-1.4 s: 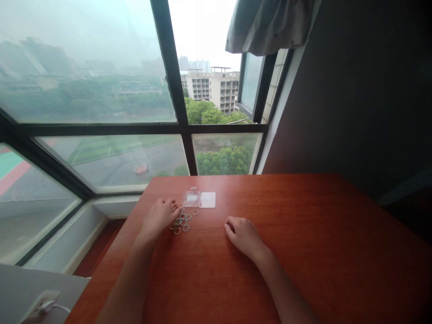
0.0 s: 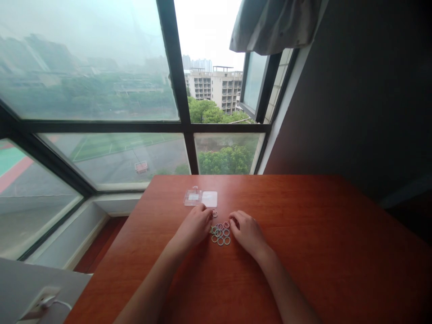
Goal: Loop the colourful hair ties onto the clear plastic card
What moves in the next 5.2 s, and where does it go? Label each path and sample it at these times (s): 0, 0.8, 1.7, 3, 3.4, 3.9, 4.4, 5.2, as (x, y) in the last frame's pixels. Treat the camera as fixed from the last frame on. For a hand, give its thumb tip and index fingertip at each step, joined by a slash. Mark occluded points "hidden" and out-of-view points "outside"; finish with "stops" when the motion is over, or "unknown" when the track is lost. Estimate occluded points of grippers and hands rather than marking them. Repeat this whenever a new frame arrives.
clear plastic hinged card case: (201, 198) (201, 198) (216, 201) (227, 218) stops
pile of colourful hair ties: (221, 233) (224, 238) (223, 245) (224, 247) (223, 246) (223, 243) (223, 243) (220, 242)
left hand: (209, 218)/(212, 220) (213, 231)/(213, 233) (205, 210)/(212, 210) (216, 243)/(216, 238) (223, 248)/(228, 244) (210, 230)/(211, 230) (210, 226)/(209, 228) (208, 237)/(209, 239)
right hand: (232, 220)/(229, 222) (231, 227)/(225, 226) (234, 219)/(229, 216) (238, 246)/(235, 240) (233, 246)/(228, 243) (241, 227)/(237, 231) (242, 226)/(237, 227) (230, 249)/(230, 250)

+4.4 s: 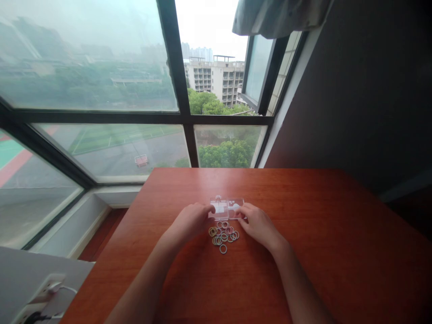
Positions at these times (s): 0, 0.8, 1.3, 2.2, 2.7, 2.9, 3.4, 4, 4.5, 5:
white hair tie: hidden hidden hidden hidden hidden (221, 220) (226, 216) (208, 203) hidden hidden
left hand: (210, 218)/(209, 220) (208, 228)/(209, 231) (206, 225)/(205, 226) (207, 218)/(208, 222) (213, 224)/(214, 226) (215, 221)/(216, 225) (224, 220)/(225, 223) (208, 203)/(209, 204) stops
right hand: (242, 218)/(237, 219) (230, 241)/(230, 241) (230, 229)/(229, 231) (231, 227)/(230, 229) (237, 227)/(235, 230) (236, 227)/(235, 230) (231, 219)/(230, 219) (227, 223)/(224, 223) (221, 226)/(220, 226) (221, 228)/(221, 230)

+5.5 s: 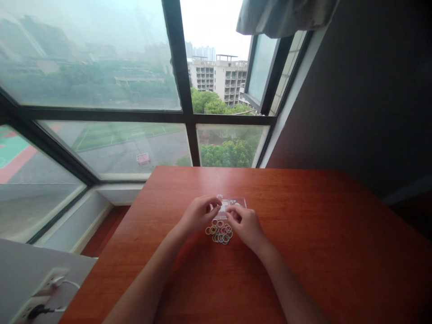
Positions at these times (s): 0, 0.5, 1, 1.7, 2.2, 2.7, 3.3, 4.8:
pale pink hair tie: (225, 212) (223, 207) (212, 202) hidden hidden hidden hidden hidden
pale hair tie: hidden hidden hidden hidden (222, 222) (222, 221) (228, 210) (214, 200)
left hand: (218, 208)/(221, 208) (217, 205)/(217, 207) (211, 204)/(213, 204) (212, 205)/(213, 205) (211, 204)/(212, 201) (210, 205)/(212, 201) (225, 211)/(226, 212) (209, 198)/(211, 198)
right hand: (228, 214)/(226, 216) (231, 210)/(229, 211) (231, 215)/(229, 218) (237, 218)/(234, 215) (224, 220)/(224, 221) (225, 220)/(225, 221) (230, 210)/(230, 213) (226, 222)/(225, 223)

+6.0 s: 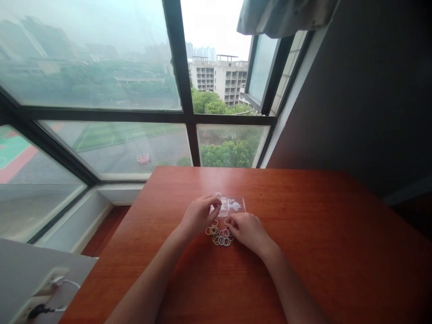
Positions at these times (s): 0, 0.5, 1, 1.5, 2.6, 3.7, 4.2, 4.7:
pastel hair tie: (226, 221) (229, 222) (227, 214) (227, 213) (213, 200) hidden hidden hidden
light hair tie: hidden hidden hidden hidden (229, 224) (229, 214) (229, 213) (212, 200)
left hand: (217, 208)/(221, 209) (217, 207)/(221, 209) (222, 210)/(223, 213) (225, 213)/(226, 217) (209, 198)/(211, 199) (226, 212)/(227, 214) (226, 213)/(226, 217) (210, 198)/(209, 201)
right hand: (230, 224)/(229, 226) (233, 225)/(232, 227) (232, 218)/(230, 219) (230, 217)/(227, 217) (232, 221)/(231, 220) (234, 214)/(234, 216) (234, 212)/(233, 213) (232, 223)/(231, 224)

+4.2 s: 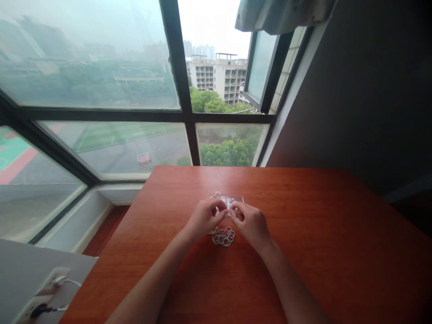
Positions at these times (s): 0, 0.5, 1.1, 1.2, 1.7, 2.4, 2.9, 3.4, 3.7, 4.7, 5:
light hair tie: (228, 212) (212, 199) hidden hidden hidden hidden hidden hidden hidden hidden hidden
light pink hair tie: hidden hidden (229, 228) (229, 226) (230, 224) (229, 214) (229, 213) (217, 199) (212, 199) hidden hidden
left hand: (226, 212)/(225, 215) (209, 197)/(208, 200) (210, 198)/(211, 199) (211, 199)/(213, 199) (215, 202)/(217, 203) (228, 214)/(228, 216) (226, 213)/(226, 215) (215, 201)/(216, 203) (210, 196)/(209, 198) (206, 210)/(206, 215) (211, 235)/(210, 232)
right hand: (233, 211)/(232, 212) (232, 222)/(230, 223) (232, 226)/(231, 228) (232, 225)/(231, 226) (233, 223)/(232, 223) (234, 213)/(232, 213) (234, 213)/(232, 213) (233, 212)/(231, 214) (232, 215)/(230, 216) (235, 233)/(231, 234) (231, 232)/(230, 234)

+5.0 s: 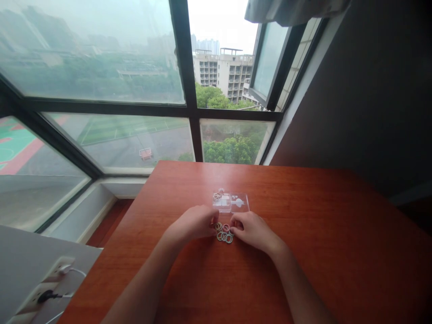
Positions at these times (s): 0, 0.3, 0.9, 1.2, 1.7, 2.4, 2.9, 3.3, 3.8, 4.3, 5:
pink hair tie: hidden hidden (230, 223) (231, 222) (228, 216) (225, 202) (219, 196) hidden hidden hidden hidden
pink hair tie: hidden hidden hidden hidden hidden (231, 222) (231, 222) (232, 218) (232, 209) (223, 194) hidden
left hand: (214, 232)/(213, 228) (216, 225)/(215, 228) (221, 229)/(220, 231) (220, 224)/(218, 229) (224, 218)/(225, 219) (224, 205)/(224, 207) (218, 195)/(220, 195) (220, 202)/(223, 202) (229, 210)/(230, 213) (221, 195)/(222, 195) (217, 209)/(219, 213)
right hand: (234, 229)/(233, 231) (237, 227)/(235, 230) (232, 224)/(232, 226) (234, 222)/(233, 224) (234, 217)/(231, 219) (235, 210)/(233, 210) (234, 221)/(234, 223) (235, 216)/(235, 217) (235, 210)/(234, 210) (228, 220)/(226, 221) (229, 223)/(229, 227)

